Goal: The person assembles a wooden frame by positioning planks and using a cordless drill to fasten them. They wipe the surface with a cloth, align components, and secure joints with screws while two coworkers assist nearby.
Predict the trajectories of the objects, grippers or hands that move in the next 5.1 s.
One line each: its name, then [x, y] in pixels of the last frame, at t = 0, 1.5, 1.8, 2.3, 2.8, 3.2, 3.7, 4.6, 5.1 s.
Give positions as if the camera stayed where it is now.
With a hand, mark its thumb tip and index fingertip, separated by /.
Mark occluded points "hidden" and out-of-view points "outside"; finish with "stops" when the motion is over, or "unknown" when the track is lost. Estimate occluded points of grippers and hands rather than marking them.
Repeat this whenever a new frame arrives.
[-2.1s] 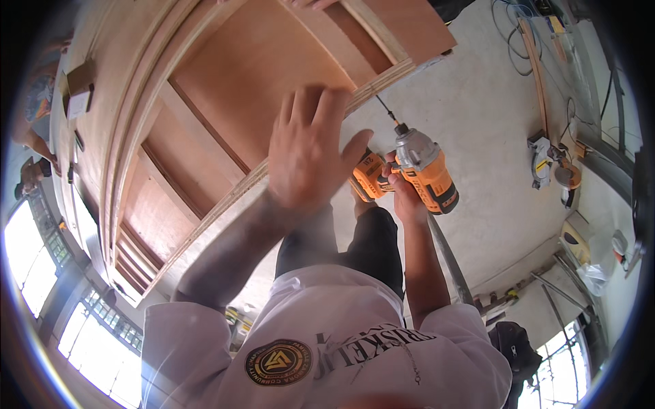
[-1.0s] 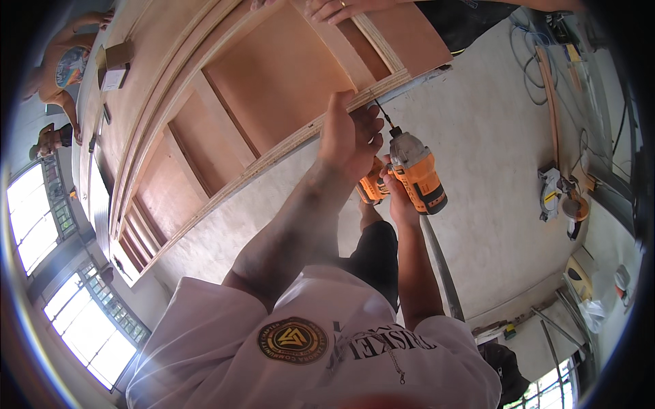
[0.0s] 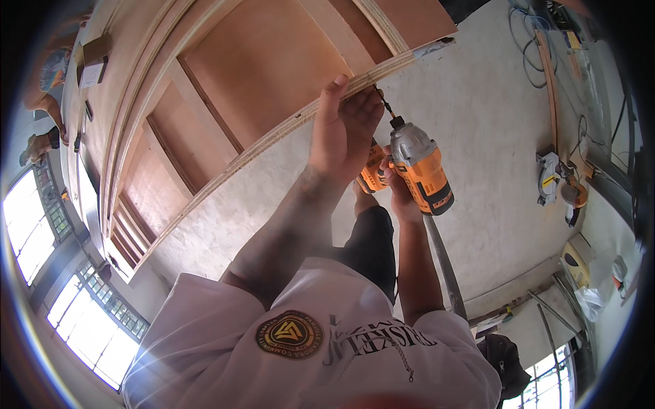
long ladder-like wooden frame: [235, 87] [242, 83] [245, 85] [255, 88] [257, 89] [261, 90] [262, 87] [264, 83] [270, 85]
black screw: [378, 92] [384, 104] [381, 103] [368, 99] [373, 102] [373, 102] [378, 106] hidden hidden
left hand: [338, 77]/[362, 83] [342, 84]/[367, 79] [339, 84]/[366, 78] [330, 87]/[362, 82] [327, 91]/[360, 81] [328, 91]/[358, 78] [329, 93]/[358, 77] [335, 96]/[360, 76] [326, 94]/[363, 81]
right hand: [385, 170]/[389, 155] [388, 176]/[394, 157] [386, 175]/[393, 155] [380, 173]/[390, 149] [381, 170]/[393, 146] [383, 170]/[395, 146] [384, 165]/[396, 141] [384, 154]/[395, 133] [381, 147]/[393, 129]

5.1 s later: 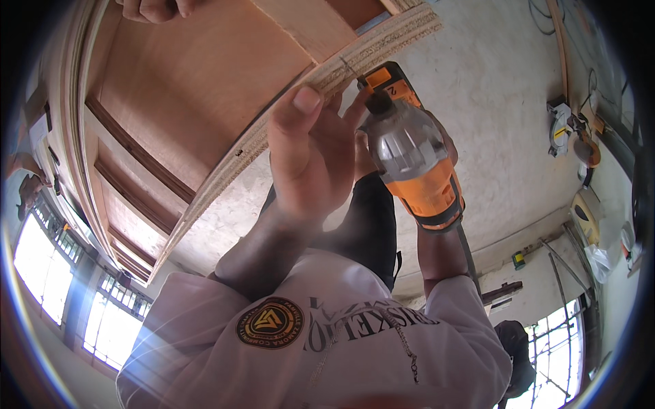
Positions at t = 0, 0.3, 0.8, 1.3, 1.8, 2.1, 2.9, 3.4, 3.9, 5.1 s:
orange cordless drill: [411, 155] [408, 155] [401, 150] [389, 159] [397, 148] [416, 171] [439, 174] [419, 149] [410, 161] [377, 251]
long ladder-like wooden frame: [179, 112] [178, 109] [104, 105] [170, 140] [173, 135] [150, 198] [138, 192] stops
left hand: [274, 95]/[336, 55] [269, 96]/[338, 63] [287, 126]/[312, 90] [276, 52]/[314, 23] [284, 55]/[321, 34] [320, 67]/[359, 12] [327, 130]/[298, 68] [169, 218]/[149, 210] [34, 154]/[32, 145] [56, 92]/[56, 81]
right hand: [377, 138]/[392, 106] [378, 133]/[380, 105] [400, 120]/[380, 99] [386, 155]/[376, 100] [373, 152]/[385, 106] [395, 175]/[408, 159] [433, 190]/[432, 181] [422, 164]/[423, 157] [402, 175]/[404, 172] [366, 254]/[375, 253]

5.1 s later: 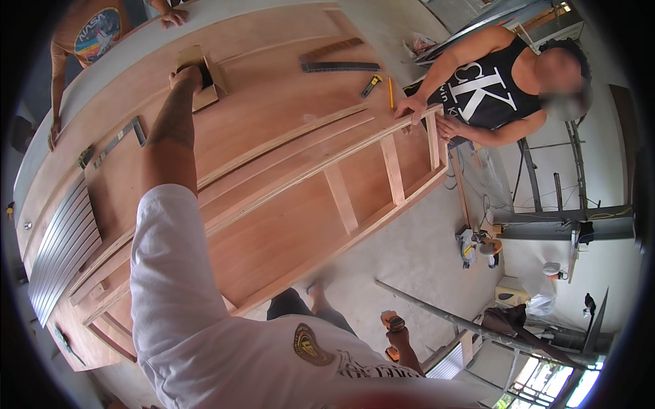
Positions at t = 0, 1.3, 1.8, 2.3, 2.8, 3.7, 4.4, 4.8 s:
orange cordless drill: [393, 327] [378, 289] [395, 294] [419, 284] [442, 263] [453, 236] [444, 231] [434, 230]
left hand: [191, 89]/[194, 79] [320, 285]/[321, 267] [320, 278]/[315, 268] [409, 251]/[410, 245] [437, 223]/[430, 214] [447, 202]/[437, 196] [441, 200]/[436, 201] [440, 193]/[438, 195]
right hand: [386, 332]/[390, 331] [371, 294]/[372, 293] [391, 299]/[393, 296] [411, 296]/[415, 281] [433, 274]/[442, 254] [449, 243]/[451, 229] [438, 235]/[438, 226] [425, 236]/[427, 223]

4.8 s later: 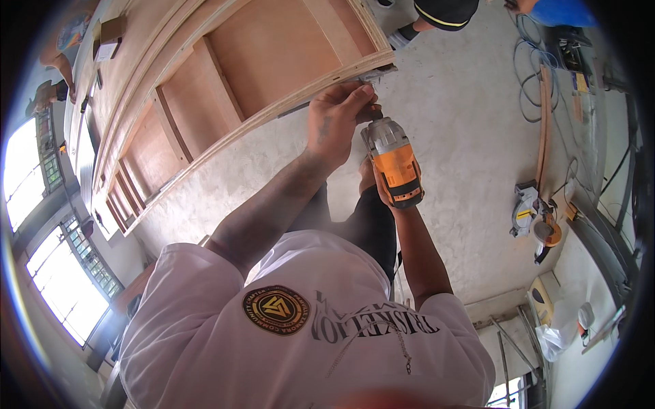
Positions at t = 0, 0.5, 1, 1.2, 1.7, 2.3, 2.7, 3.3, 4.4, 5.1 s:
left hand: [366, 88]/[368, 91] [369, 85]/[371, 87] [367, 86]/[370, 87] [367, 86]/[370, 87] [367, 87]/[371, 89] [332, 60]/[318, 43] [360, 65]/[327, 46] [357, 65]/[345, 54] [334, 60]/[373, 53] [337, 65]/[372, 59]
right hand: [369, 163]/[379, 143] [389, 146]/[388, 125] [399, 141]/[389, 123] [386, 144]/[380, 126] [400, 129]/[382, 121] [377, 149]/[374, 131] [386, 140]/[380, 130] [380, 142]/[374, 128] [374, 151]/[387, 127] [380, 150]/[388, 131]

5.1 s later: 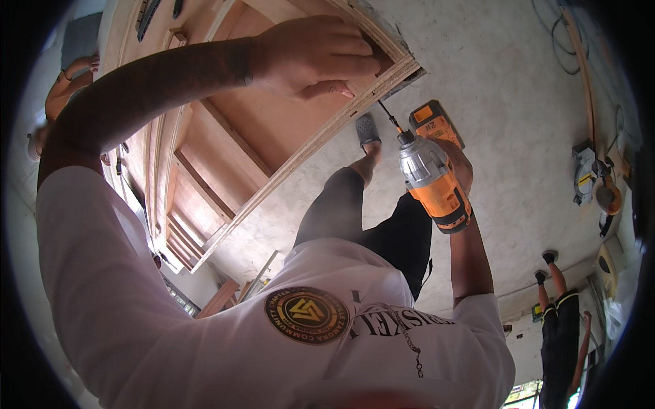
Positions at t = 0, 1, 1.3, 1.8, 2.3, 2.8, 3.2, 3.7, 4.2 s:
orange cordless drill: [435, 176] [432, 171] [429, 170] [427, 165] [424, 162] [465, 182] [501, 182] [468, 145] [257, 243]
left hand: [338, 85]/[373, 68] [338, 87]/[373, 71] [337, 91]/[375, 73] [341, 93]/[377, 74] [342, 90]/[378, 70] [362, 69]/[365, 40] [352, 138]/[335, 96] [307, 237]/[307, 235] [296, 257]/[297, 254]
right hand: [418, 164]/[422, 139] [403, 172]/[421, 138] [404, 168]/[418, 136] [405, 163]/[415, 130] [405, 162]/[418, 128] [458, 187]/[471, 169] [520, 189]/[526, 182] [497, 161]/[504, 159] [282, 234]/[283, 229]

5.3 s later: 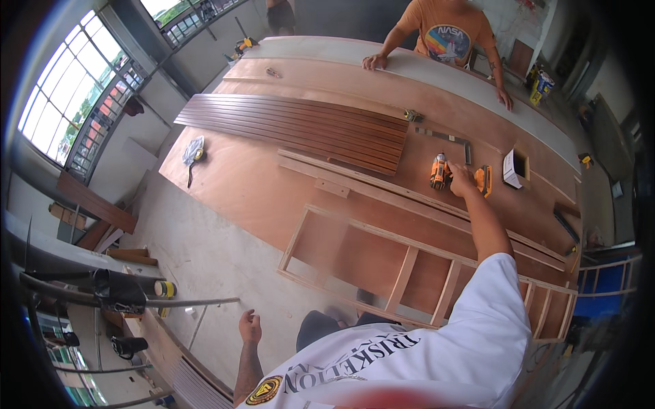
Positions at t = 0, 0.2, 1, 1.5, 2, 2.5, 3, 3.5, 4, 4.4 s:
long ladder-like wooden frame: [481, 291] [481, 291] [481, 291] [481, 291] [481, 291] [481, 291] [481, 291] [481, 291] [477, 296] [464, 298]
left hand: [257, 318]/[254, 313] [252, 253]/[252, 247] [281, 195]/[275, 185] [283, 200]/[277, 188] [282, 200]/[276, 187] [281, 200]/[274, 188] [280, 198]/[274, 186] [279, 194]/[274, 183] [291, 275]/[301, 261] [261, 239]/[264, 226]
right hand: [457, 180]/[451, 163] [454, 209]/[461, 192] [433, 305]/[456, 307] [434, 306]/[459, 308] [433, 308]/[458, 309] [432, 307]/[457, 309] [431, 307]/[456, 308] [432, 303]/[459, 308] [433, 307]/[440, 317] [444, 302]/[444, 303]

